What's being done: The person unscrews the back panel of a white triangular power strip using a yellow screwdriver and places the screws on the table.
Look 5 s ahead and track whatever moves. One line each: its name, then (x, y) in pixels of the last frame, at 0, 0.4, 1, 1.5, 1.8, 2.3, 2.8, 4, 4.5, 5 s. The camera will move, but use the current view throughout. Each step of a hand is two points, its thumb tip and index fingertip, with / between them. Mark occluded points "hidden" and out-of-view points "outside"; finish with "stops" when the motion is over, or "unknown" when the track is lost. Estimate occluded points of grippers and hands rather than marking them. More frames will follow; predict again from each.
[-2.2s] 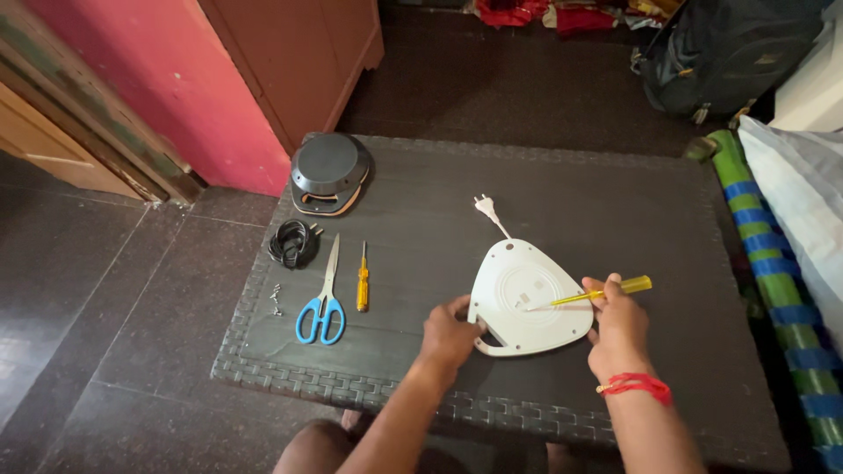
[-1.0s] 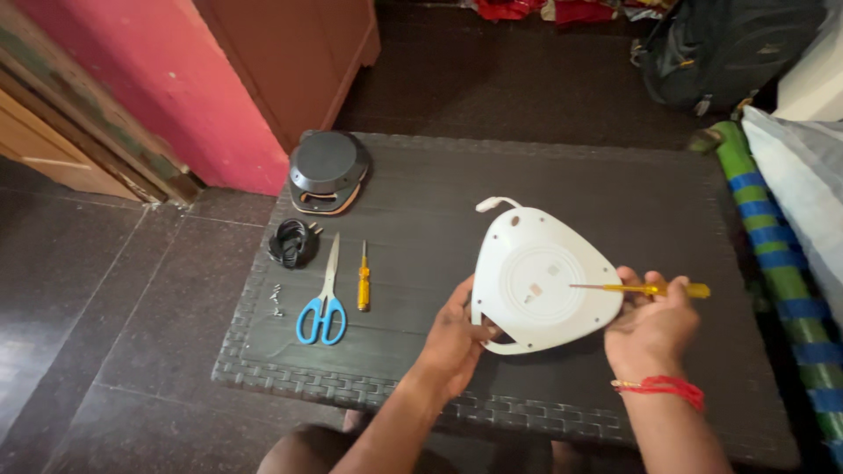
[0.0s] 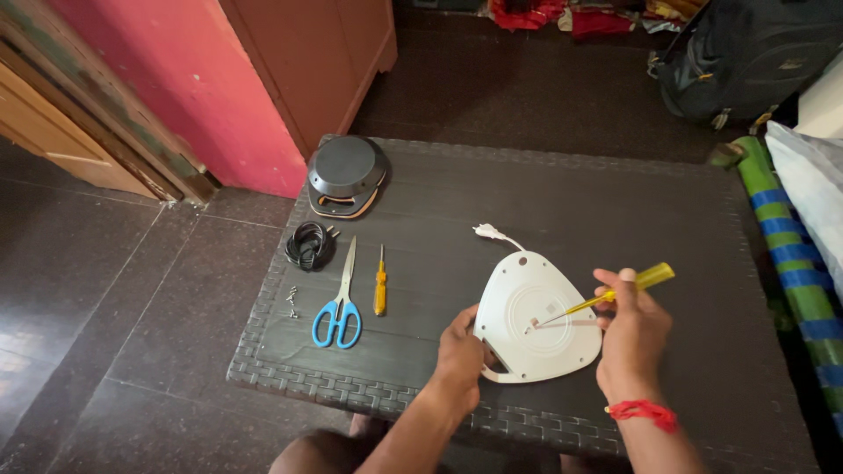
long yellow screwdriver: (609, 295) (568, 285) (522, 303) (495, 321) (481, 331) (487, 329) (484, 326) (496, 327) (490, 334) (488, 327)
right hand: (624, 272)/(598, 273) (561, 282)/(585, 250) (520, 306)/(544, 262) (498, 321)/(497, 288) (488, 340)/(480, 310) (485, 329)/(482, 306) (494, 319)/(477, 294) (510, 318)/(498, 305) (501, 328)/(497, 311) (501, 330)/(487, 314)

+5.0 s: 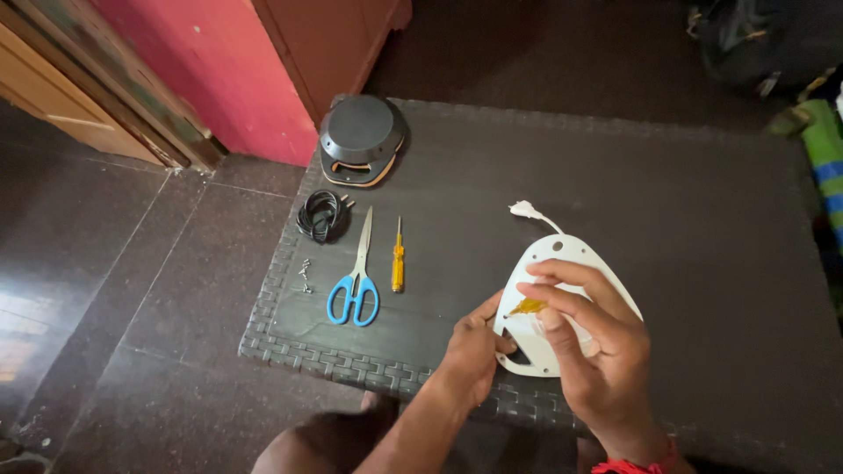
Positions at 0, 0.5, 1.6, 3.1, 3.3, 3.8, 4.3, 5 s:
long yellow screwdriver: (529, 307) (532, 311) (560, 301) (549, 302) stops
right hand: (545, 310)/(528, 292) (552, 310)/(527, 290) (584, 298)/(555, 274) (539, 304)/(543, 273) (570, 294)/(554, 266) (578, 290)/(563, 262) (560, 293)/(554, 255) (561, 288)/(552, 263)

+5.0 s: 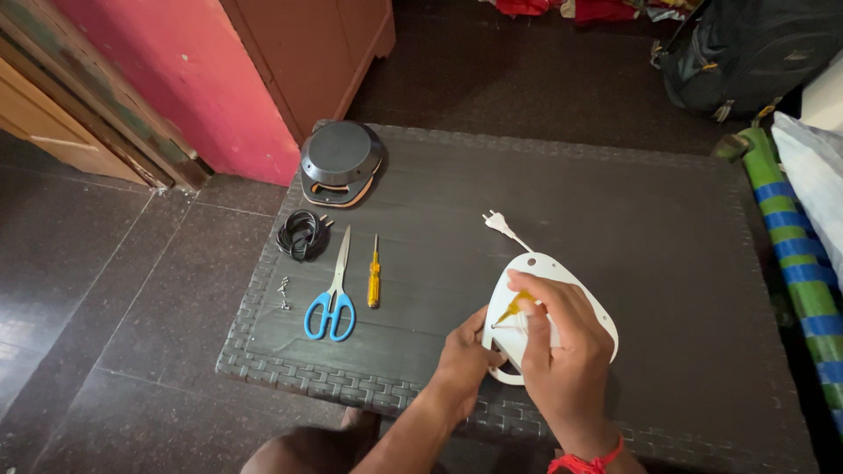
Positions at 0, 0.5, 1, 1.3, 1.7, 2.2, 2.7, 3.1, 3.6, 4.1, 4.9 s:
white triangular power strip: (547, 320) (543, 313) (543, 316) (549, 314) (551, 316) (540, 321) (528, 314) (516, 314) (527, 311) (521, 293) (521, 290)
long yellow screwdriver: (516, 305) (530, 295) (521, 298) (527, 300) (528, 307) (567, 310) (542, 334) (540, 337) (533, 333) (529, 328) (522, 333)
left hand: (503, 356)/(506, 307) (502, 348)/(494, 310) (496, 332)/(500, 308) (503, 335)/(507, 307) (505, 337)/(506, 309) (493, 342)/(494, 317) (477, 325)/(482, 304) (459, 314)/(445, 291) (488, 337)/(482, 332) (478, 331)/(477, 321) (472, 320)/(472, 314)
right hand: (525, 297)/(516, 274) (539, 294)/(540, 252) (536, 295)/(527, 264) (528, 296)/(531, 268) (533, 300)/(533, 274) (596, 292)/(584, 268) (555, 316)/(554, 291) (546, 316)/(548, 292) (544, 316)/(543, 296) (540, 319)/(534, 300) (512, 335)/(510, 314)

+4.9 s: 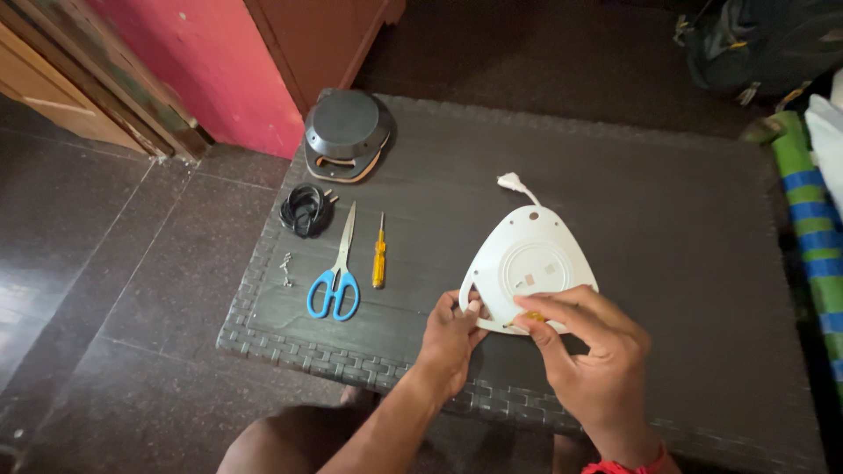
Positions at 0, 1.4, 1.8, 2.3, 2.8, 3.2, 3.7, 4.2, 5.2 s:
long yellow screwdriver: (532, 317) (534, 317) (526, 319) (534, 322) (529, 306) (528, 311) (534, 313) (533, 312) (447, 313)
right hand: (521, 320)/(520, 297) (551, 315)/(524, 298) (529, 324)/(518, 304) (542, 326)/(525, 317) (546, 307)/(522, 284) (539, 311)/(525, 295) (549, 309)/(537, 288) (555, 310)/(534, 292) (542, 325)/(515, 289)

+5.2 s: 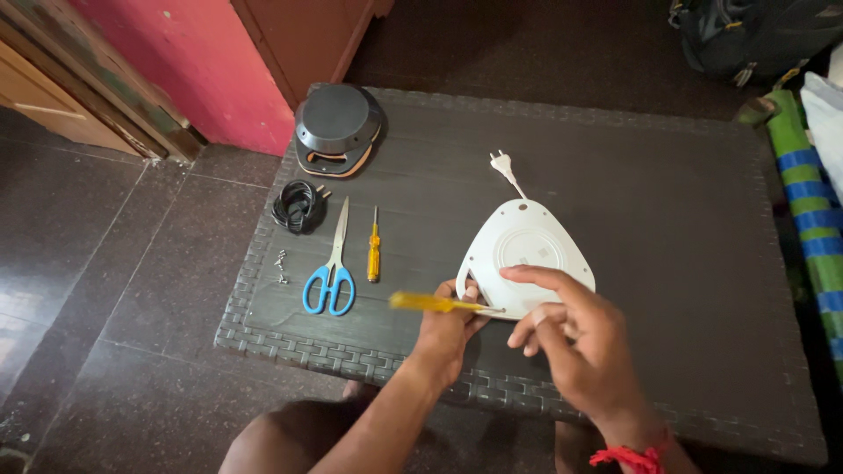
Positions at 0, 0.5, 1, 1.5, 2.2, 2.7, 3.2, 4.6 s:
white triangular power strip: (527, 261) (535, 270) (535, 270) (535, 270) (552, 269) (551, 250) (546, 249) (541, 251)
long yellow screwdriver: (445, 304) (421, 259) (421, 259) (422, 253) (560, 260) (598, 257) (560, 258) (539, 265)
left hand: (471, 288)/(474, 286) (482, 292)/(483, 279) (469, 277)/(457, 281) (422, 272)/(429, 257) (504, 302)/(479, 288) (502, 291)/(484, 267) (497, 288)/(483, 264) (489, 288)/(477, 260)
right hand: (540, 314)/(512, 279) (488, 328)/(453, 276) (450, 266)/(441, 233) (428, 264)/(423, 244) (551, 250)/(562, 225) (599, 255)/(658, 211) (558, 261)/(598, 218) (538, 273)/(557, 239)

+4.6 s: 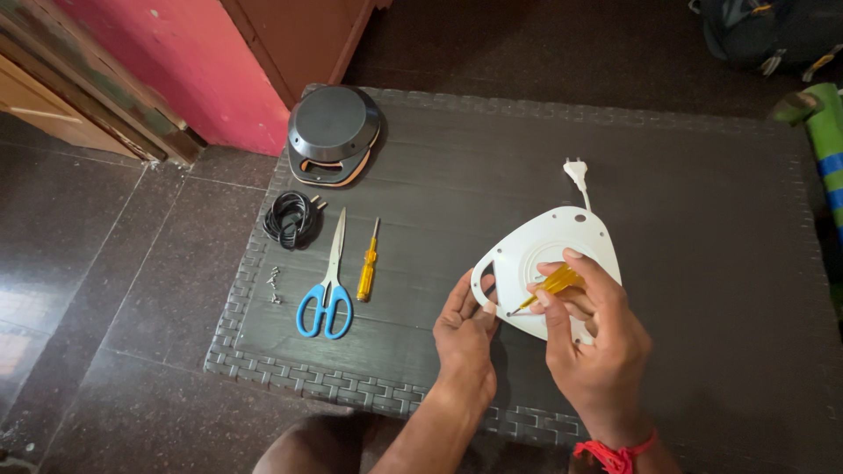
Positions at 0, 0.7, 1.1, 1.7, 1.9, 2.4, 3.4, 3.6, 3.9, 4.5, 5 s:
white triangular power strip: (552, 273) (548, 272) (551, 273) (550, 273) (550, 271) (548, 271) (553, 269) (555, 270) (554, 271) (535, 295) (527, 304)
long yellow screwdriver: (549, 286) (551, 299) (534, 304) (536, 292) (539, 286) (538, 285) (538, 289) (537, 292) (535, 288) (642, 339) (619, 350)
left hand: (494, 302)/(481, 271) (494, 300)/(481, 269) (493, 300)/(480, 269) (492, 299)/(483, 271) (501, 302)/(481, 276) (507, 307)/(480, 274) (506, 305)/(479, 277) (507, 306)/(479, 277) (506, 305)/(481, 276) (479, 308)/(468, 273) (463, 305)/(453, 268)
right hand: (548, 293)/(569, 256) (560, 290)/(580, 279) (548, 305)/(532, 277) (549, 286)/(542, 261) (559, 275)/(547, 247) (547, 276)/(541, 251) (550, 280)/(540, 249) (532, 278)/(532, 250) (533, 286)/(529, 253) (688, 321)/(696, 288) (664, 327)/(665, 295)

